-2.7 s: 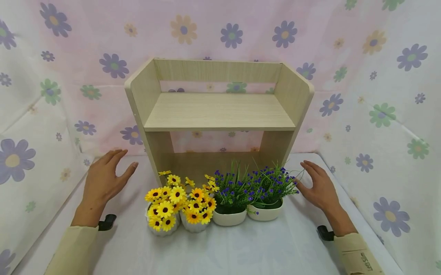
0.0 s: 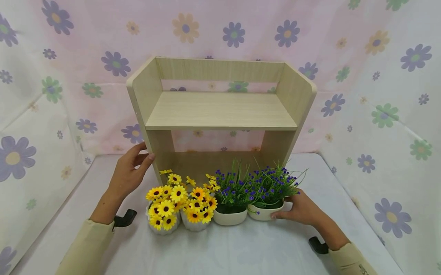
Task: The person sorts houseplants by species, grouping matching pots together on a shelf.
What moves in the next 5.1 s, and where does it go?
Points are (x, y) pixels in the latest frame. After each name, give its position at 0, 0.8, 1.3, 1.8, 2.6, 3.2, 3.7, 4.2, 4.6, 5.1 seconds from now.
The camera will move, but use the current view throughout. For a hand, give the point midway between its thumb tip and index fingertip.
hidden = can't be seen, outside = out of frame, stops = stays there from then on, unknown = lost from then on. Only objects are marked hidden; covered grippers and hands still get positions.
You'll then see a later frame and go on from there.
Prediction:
purple flowers in cream oval pot: (267, 199) (276, 190) (283, 180) (286, 168) (284, 140) (284, 114) (276, 100) (272, 91) (270, 87) (268, 85)
right hand: (266, 199) (274, 192) (281, 180) (287, 171) (287, 146) (287, 123) (280, 105) (281, 98) (280, 92) (280, 93)

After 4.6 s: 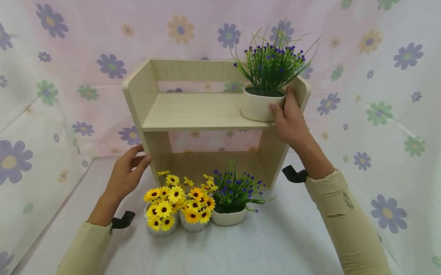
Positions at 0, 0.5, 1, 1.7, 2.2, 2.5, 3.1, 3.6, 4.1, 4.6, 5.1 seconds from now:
purple flowers in cream oval pot: (229, 203) (229, 203) (229, 203) (229, 203) (229, 203) (229, 203) (229, 203) (229, 203) (229, 204) (232, 198) (235, 186)
right hand: (275, 91) (275, 93) (276, 110) (280, 149) (258, 167) (252, 179) (242, 203) (232, 204) (230, 205) (232, 199) (237, 186)

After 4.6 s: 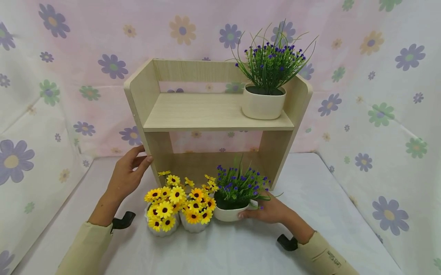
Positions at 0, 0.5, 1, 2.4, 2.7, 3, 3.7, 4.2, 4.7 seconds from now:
purple flowers in cream oval pot: (232, 199) (236, 186) (237, 174) (202, 106) (195, 96) (191, 91) (178, 84) stops
right hand: (233, 200) (238, 187) (241, 175) (209, 112) (202, 110) (196, 102) (186, 89) (191, 89) (204, 101)

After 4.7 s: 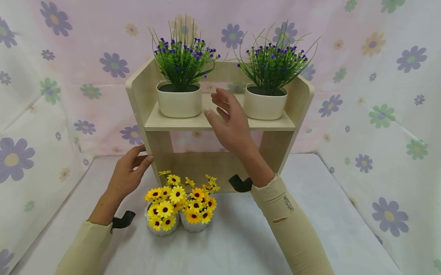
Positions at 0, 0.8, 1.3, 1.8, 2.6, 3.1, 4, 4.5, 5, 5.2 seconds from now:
yellow daisies in white ribbed pot: (197, 209) (197, 209) (197, 209) (197, 209) (197, 209) (199, 208) (217, 183) (232, 169) (242, 162) (245, 160)
right hand: (206, 100) (222, 148) (213, 168) (199, 199) (193, 210) (195, 209) (212, 180) (226, 168) (238, 161) (241, 159)

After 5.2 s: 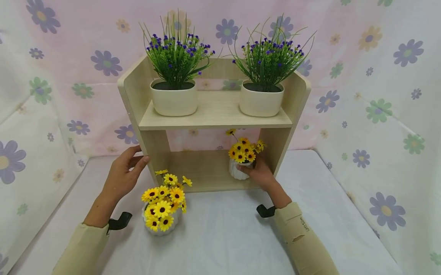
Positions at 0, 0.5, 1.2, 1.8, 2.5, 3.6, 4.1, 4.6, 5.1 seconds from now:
yellow daisies in white ribbed pot: (162, 210) (162, 210) (162, 210) (162, 210) (162, 210) (162, 210) (162, 210) (168, 201) (179, 180)
right hand: (238, 157) (243, 156) (246, 158) (240, 176) (202, 199) (156, 213) (158, 211) (163, 202) (175, 180)

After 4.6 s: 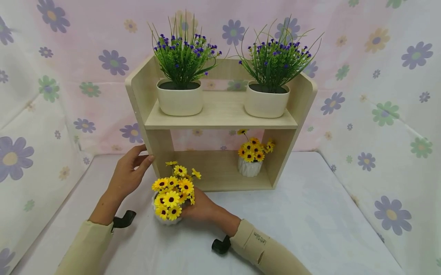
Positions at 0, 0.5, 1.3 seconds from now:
yellow daisies in white ribbed pot: (172, 200) (183, 179) (186, 163)
right hand: (167, 201) (179, 180) (182, 166)

